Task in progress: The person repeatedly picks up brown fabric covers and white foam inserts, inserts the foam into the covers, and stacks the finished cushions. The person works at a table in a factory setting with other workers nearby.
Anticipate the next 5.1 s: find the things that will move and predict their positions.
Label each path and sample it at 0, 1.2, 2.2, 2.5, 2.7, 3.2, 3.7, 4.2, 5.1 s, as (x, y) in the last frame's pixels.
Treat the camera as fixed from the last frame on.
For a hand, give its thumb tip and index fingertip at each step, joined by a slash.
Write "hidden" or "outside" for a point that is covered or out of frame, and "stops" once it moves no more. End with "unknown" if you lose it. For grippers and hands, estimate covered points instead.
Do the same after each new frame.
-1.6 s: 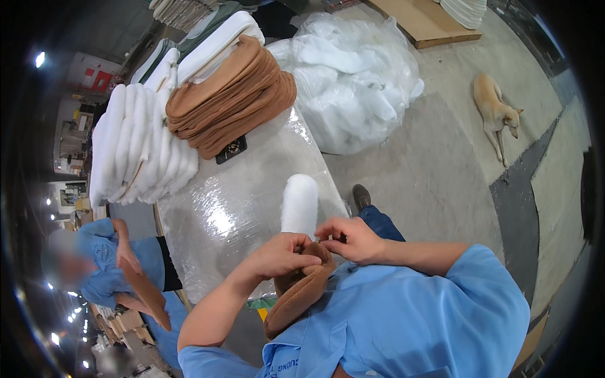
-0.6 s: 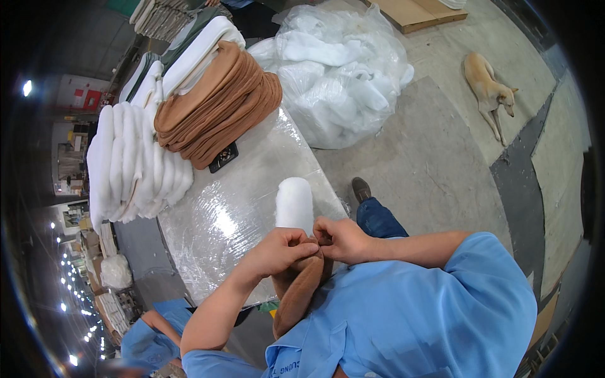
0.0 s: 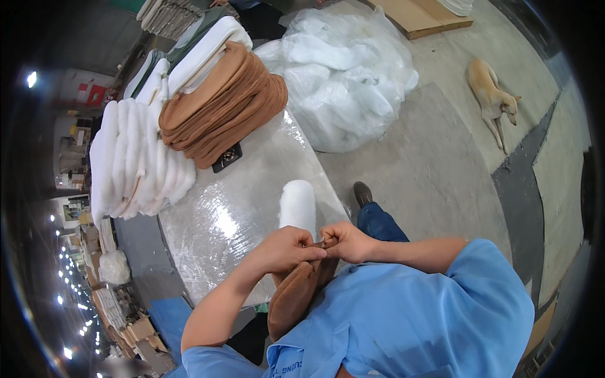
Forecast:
brown fabric cushion cover: (296, 295) (283, 272) (295, 226) (314, 241) (326, 242) (345, 241) (347, 239) (350, 243) (348, 248)
white foam insert: (298, 209) (293, 192) (306, 179) (322, 184) (338, 181) (337, 184) (337, 187) (336, 190) (334, 181)
left hand: (317, 253)/(309, 253) (300, 215)/(292, 210) (300, 178)/(304, 188) (318, 183)/(322, 193) (337, 180)/(335, 196) (347, 176)/(347, 187) (339, 178)/(340, 190) (318, 206)/(319, 209) (314, 229)/(313, 231)
right hand: (322, 255)/(337, 244) (306, 221)/(306, 214) (307, 181)/(312, 193) (327, 185)/(328, 199) (346, 179)/(339, 190) (346, 174)/(338, 187) (341, 173)/(335, 188) (345, 169)/(333, 190) (350, 176)/(344, 183)

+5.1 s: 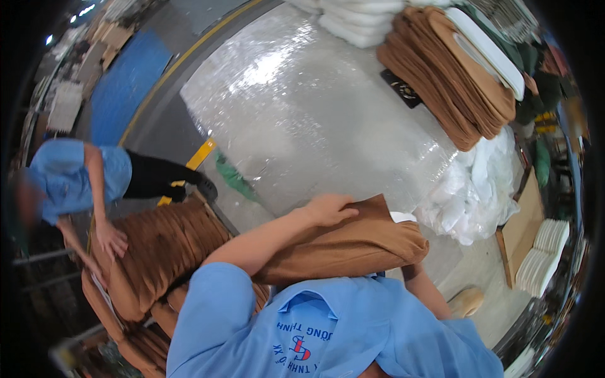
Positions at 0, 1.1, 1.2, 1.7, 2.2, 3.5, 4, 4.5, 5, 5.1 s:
brown fabric cushion cover: (340, 248) (336, 206) (344, 181) (334, 208) (329, 238) (345, 259) (346, 262) (341, 242) (344, 222) (351, 224)
white foam insert: (403, 217) (251, 181) (256, 134) (390, 142) (381, 203) (368, 211) (370, 213) (371, 202) (386, 201) (394, 205)
left hand: (354, 213)/(347, 207) (299, 225)/(304, 214) (302, 200)/(305, 185) (328, 160)/(332, 167) (339, 206)/(333, 209) (352, 218)/(352, 215) (356, 222)/(355, 221) (361, 207)/(359, 210) (366, 196)/(360, 195) (371, 197)/(366, 199)
right hand: (406, 228)/(396, 221) (361, 205)/(361, 191) (372, 189)/(370, 174) (327, 258)/(329, 231) (414, 233)/(407, 238) (377, 207)/(385, 214) (377, 207)/(379, 215) (373, 197)/(374, 200) (387, 214)/(378, 213) (386, 216)/(378, 214)

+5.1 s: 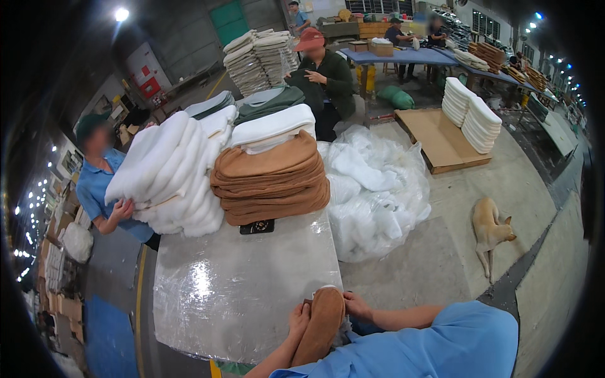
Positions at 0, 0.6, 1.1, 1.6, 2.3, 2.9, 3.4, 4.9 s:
brown fabric cushion cover: (320, 325) (333, 317) (341, 320) (354, 321) (354, 315) (349, 317) (352, 321) (355, 324)
white foam insert: (328, 286) (344, 273) (339, 277) (345, 278) (353, 276) stops
left hand: (307, 301)/(309, 304) (317, 287)/(322, 294) (320, 295)/(320, 300) (327, 287)/(328, 295) (337, 276)/(336, 285) (339, 275)/(336, 283) (342, 273)/(338, 281) (350, 282)/(347, 286)
right hand: (332, 296)/(330, 301) (348, 276)/(335, 282) (336, 286)/(328, 289) (348, 298)/(341, 295) (361, 291)/(350, 294) (356, 280)/(343, 282) (352, 286)/(349, 291) (359, 276)/(363, 280)

